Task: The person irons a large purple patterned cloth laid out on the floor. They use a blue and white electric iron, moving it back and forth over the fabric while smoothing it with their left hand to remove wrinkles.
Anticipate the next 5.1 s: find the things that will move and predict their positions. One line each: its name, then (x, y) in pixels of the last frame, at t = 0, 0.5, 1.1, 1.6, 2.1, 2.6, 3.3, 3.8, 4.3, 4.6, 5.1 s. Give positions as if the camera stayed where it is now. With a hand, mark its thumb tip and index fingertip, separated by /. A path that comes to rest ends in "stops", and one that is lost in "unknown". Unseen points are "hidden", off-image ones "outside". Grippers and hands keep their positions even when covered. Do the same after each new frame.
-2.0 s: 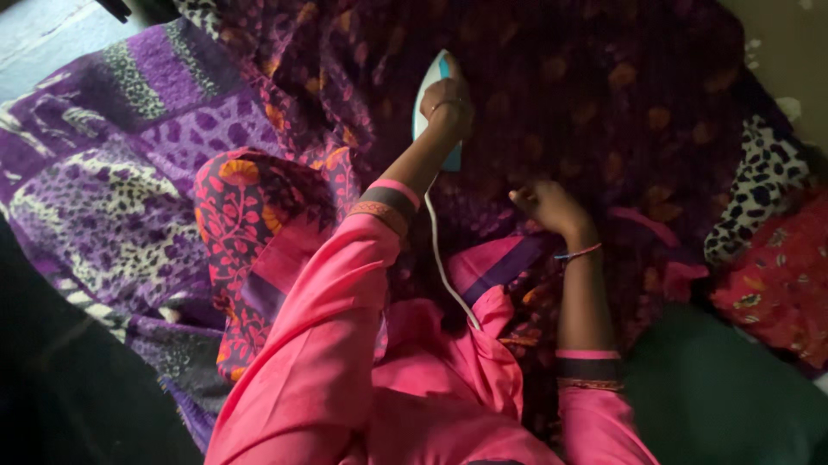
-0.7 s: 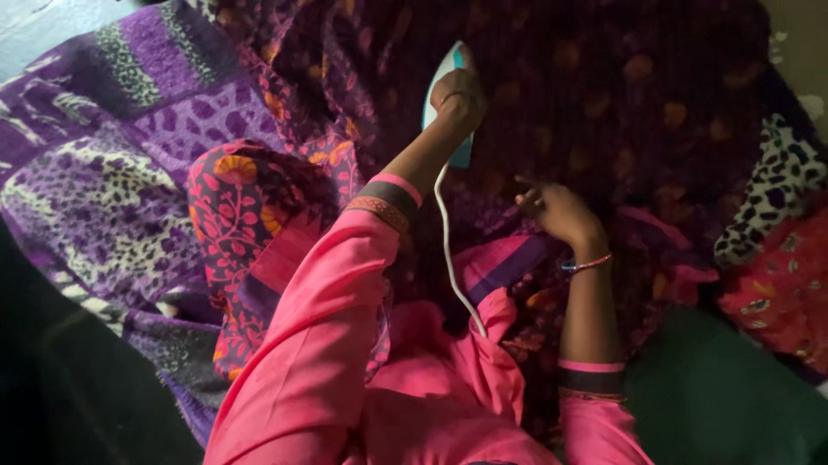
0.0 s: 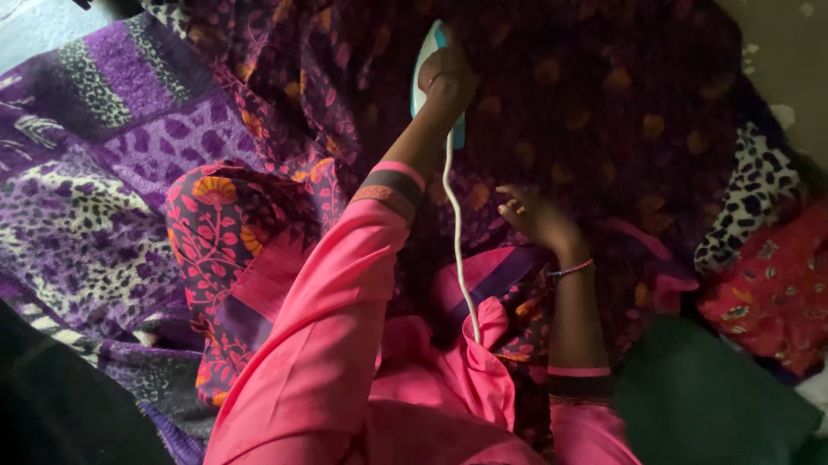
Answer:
blue and white electric iron: (437, 84) (434, 171) (422, 210) (418, 155) (451, 185) (484, 146) (492, 70) (501, 143) (518, 141) (536, 114) (533, 104)
dark purple floral cloth: (517, 124) (517, 124) (502, 122) (480, 135) (481, 147) (490, 150) (488, 110) stops
left hand: (464, 75)/(435, 22) (453, 169)/(433, 114) (366, 191)/(359, 159) (364, 208)/(343, 170) (364, 215)/(349, 190) (338, 189)/(326, 158) (346, 174)/(332, 137) (352, 180)/(336, 170) (343, 203)/(365, 193) (349, 193)/(329, 193) (348, 166)/(334, 163)
right hand: (500, 211)/(500, 190) (503, 203)/(505, 182) (410, 213)/(449, 175) (411, 136)/(431, 98) (447, 172)/(465, 135) (482, 135)/(500, 96) (491, 55)/(511, 13) (503, 129)/(521, 88) (521, 129)/(545, 95) (539, 93)/(564, 57) (535, 85)/(563, 45)

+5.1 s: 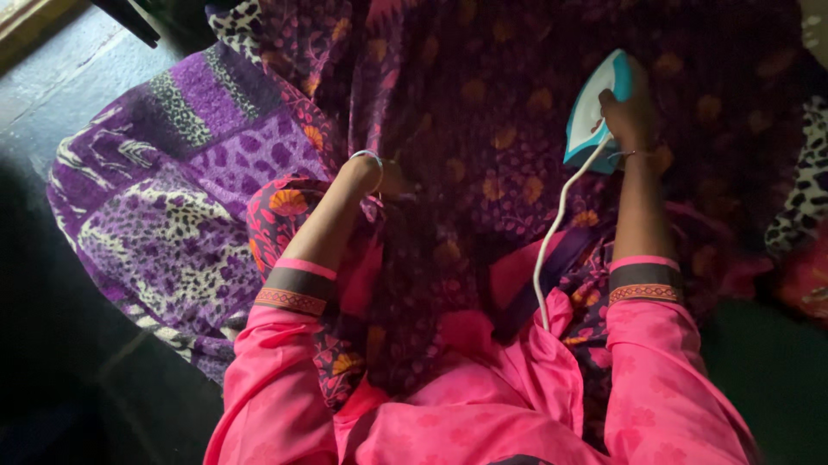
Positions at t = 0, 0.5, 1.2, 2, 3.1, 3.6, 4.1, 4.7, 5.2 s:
blue and white electric iron: (602, 111) (603, 156) (618, 109) (609, 131) (484, 174) (489, 172) (478, 166) (486, 86) (490, 68)
left hand: (412, 187)/(396, 185) (425, 191)/(412, 198) (427, 197)/(400, 204) (396, 205)/(418, 194) (474, 141)/(460, 149) (504, 173)/(474, 128) (496, 171)/(478, 122) (511, 71)/(501, 22) (513, 45)/(506, 14)
right hand: (604, 92)/(631, 51) (605, 140)/(627, 105) (623, 87)/(653, 48) (613, 114)/(638, 75) (496, 177)/(517, 134) (515, 174)/(539, 132) (546, 161)/(555, 128) (550, 166)/(547, 147) (535, 181)/(530, 167)

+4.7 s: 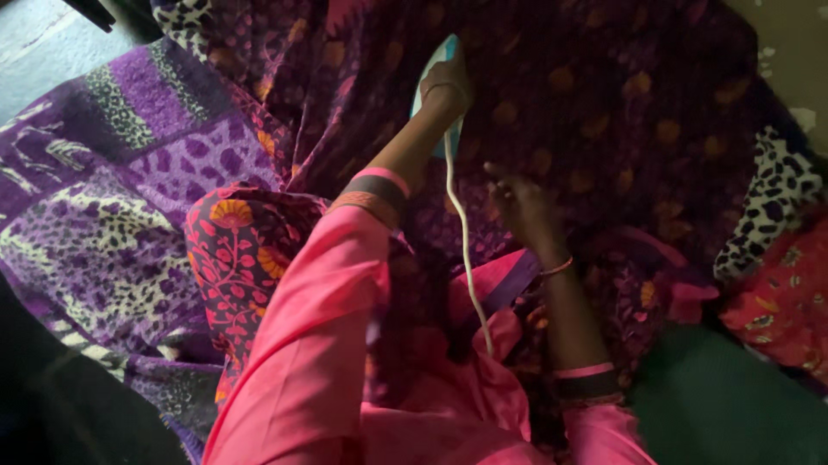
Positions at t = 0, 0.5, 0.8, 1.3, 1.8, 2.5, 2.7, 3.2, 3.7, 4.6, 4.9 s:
blue and white electric iron: (439, 97) (443, 79) (438, 99) (426, 176) (436, 160) (446, 94) (444, 98) (429, 169) (438, 204) (538, 188) (527, 190)
dark purple floral cloth: (510, 129) (510, 129) (510, 129) (510, 129) (510, 129) (510, 129) (510, 129) (510, 129) (510, 129) (482, 175) (464, 184)
left hand: (463, 84)/(454, 33) (466, 58)/(459, 25) (461, 73)/(458, 35) (447, 168)/(444, 126) (471, 144)/(459, 108) (470, 84)/(462, 31) (467, 89)/(460, 41) (461, 152)/(448, 118) (461, 239)/(455, 191) (297, 317)/(278, 291) (170, 397)/(134, 377)
right hand: (491, 186)/(490, 166) (478, 200)/(474, 185) (485, 194)/(480, 179) (490, 203)/(491, 186) (487, 210)/(492, 194) (500, 220)/(478, 187) (496, 218)/(473, 186) (483, 193)/(488, 180) (471, 195)/(451, 199) (560, 177)/(557, 178) (545, 177)/(539, 184)

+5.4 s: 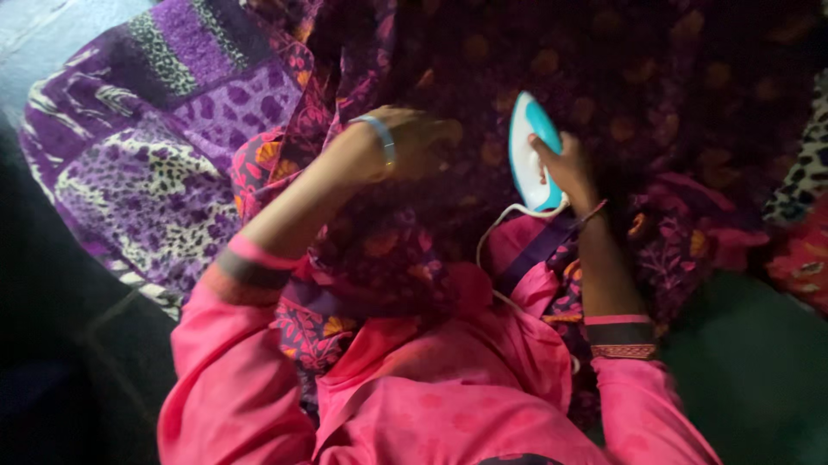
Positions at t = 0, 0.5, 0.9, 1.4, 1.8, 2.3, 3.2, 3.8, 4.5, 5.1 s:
blue and white electric iron: (536, 156) (518, 120) (509, 78) (534, 126) (528, 106) (514, 54) (541, 129) (535, 105) (520, 44) (534, 102)
left hand: (445, 167)/(450, 140) (434, 181)/(428, 158) (433, 171)/(423, 160) (433, 172)/(422, 156) (436, 182)/(421, 163) (436, 183)/(421, 163) (442, 173)/(427, 160) (439, 177)/(425, 164) (438, 174)/(432, 142) (436, 171)/(427, 154)
right hand: (534, 135)/(538, 149) (510, 93)/(519, 116) (499, 48)/(510, 74) (528, 100)/(538, 122) (524, 75)/(532, 100) (509, 18)/(516, 49) (541, 103)/(545, 121) (537, 68)/(544, 91) (514, 6)/(522, 39) (529, 73)/(537, 98)

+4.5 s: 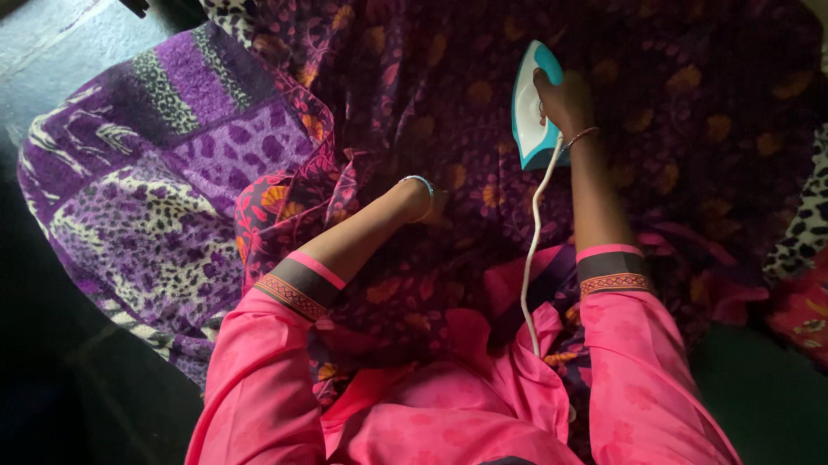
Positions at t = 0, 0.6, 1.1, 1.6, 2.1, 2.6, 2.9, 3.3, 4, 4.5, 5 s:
blue and white electric iron: (538, 106) (551, 163) (559, 164) (561, 110) (575, 122) (629, 175) (599, 162) (470, 192) (470, 154) (477, 56) (478, 45)
left hand: (452, 227)/(446, 192) (450, 222)/(440, 203) (451, 224)/(437, 204) (451, 226)/(443, 199) (452, 220)/(446, 198) (459, 211)/(450, 197) (482, 186)/(471, 179) (501, 167)/(470, 125) (472, 161)/(505, 135) (499, 26)/(480, 11) (506, 20)/outside
right hand: (533, 71)/(540, 101) (547, 135)/(555, 159) (557, 134)/(565, 153) (558, 77)/(566, 106) (577, 91)/(582, 116) (649, 149)/(644, 171) (623, 159)/(620, 161) (489, 208)/(486, 180) (553, 163)/(549, 154) (566, 160)/(561, 148) (553, 165)/(554, 152)

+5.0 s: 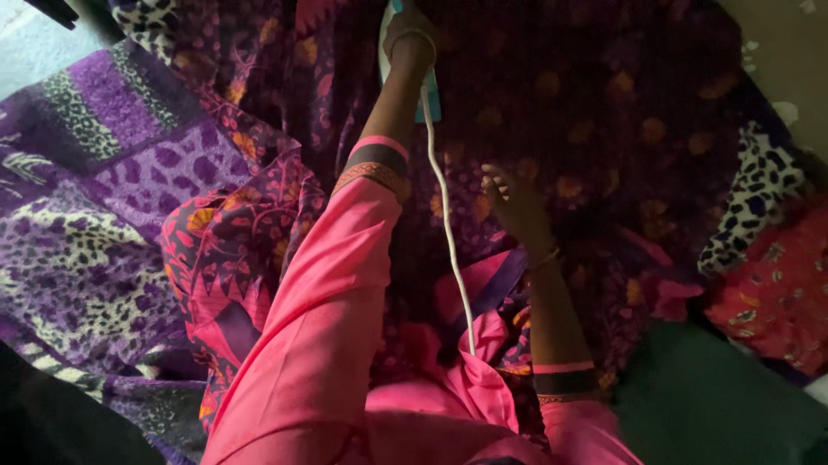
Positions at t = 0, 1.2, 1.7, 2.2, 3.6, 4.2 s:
blue and white electric iron: (408, 58) (420, 220) (425, 180) (457, 221) (449, 201) (427, 130)
dark purple floral cloth: (486, 137) (486, 137) (472, 136) (465, 136) (459, 135) (454, 132)
left hand: (432, 33)/(406, 3) (363, 210)/(382, 200) (368, 205)/(360, 193) (307, 177)/(299, 168) (344, 196)/(338, 172) (342, 182)/(339, 166)
right hand: (484, 181)/(486, 167) (416, 214)/(431, 203) (425, 164)/(429, 169) (443, 216)/(452, 209) (436, 189)/(450, 197) (418, 110)/(429, 126)

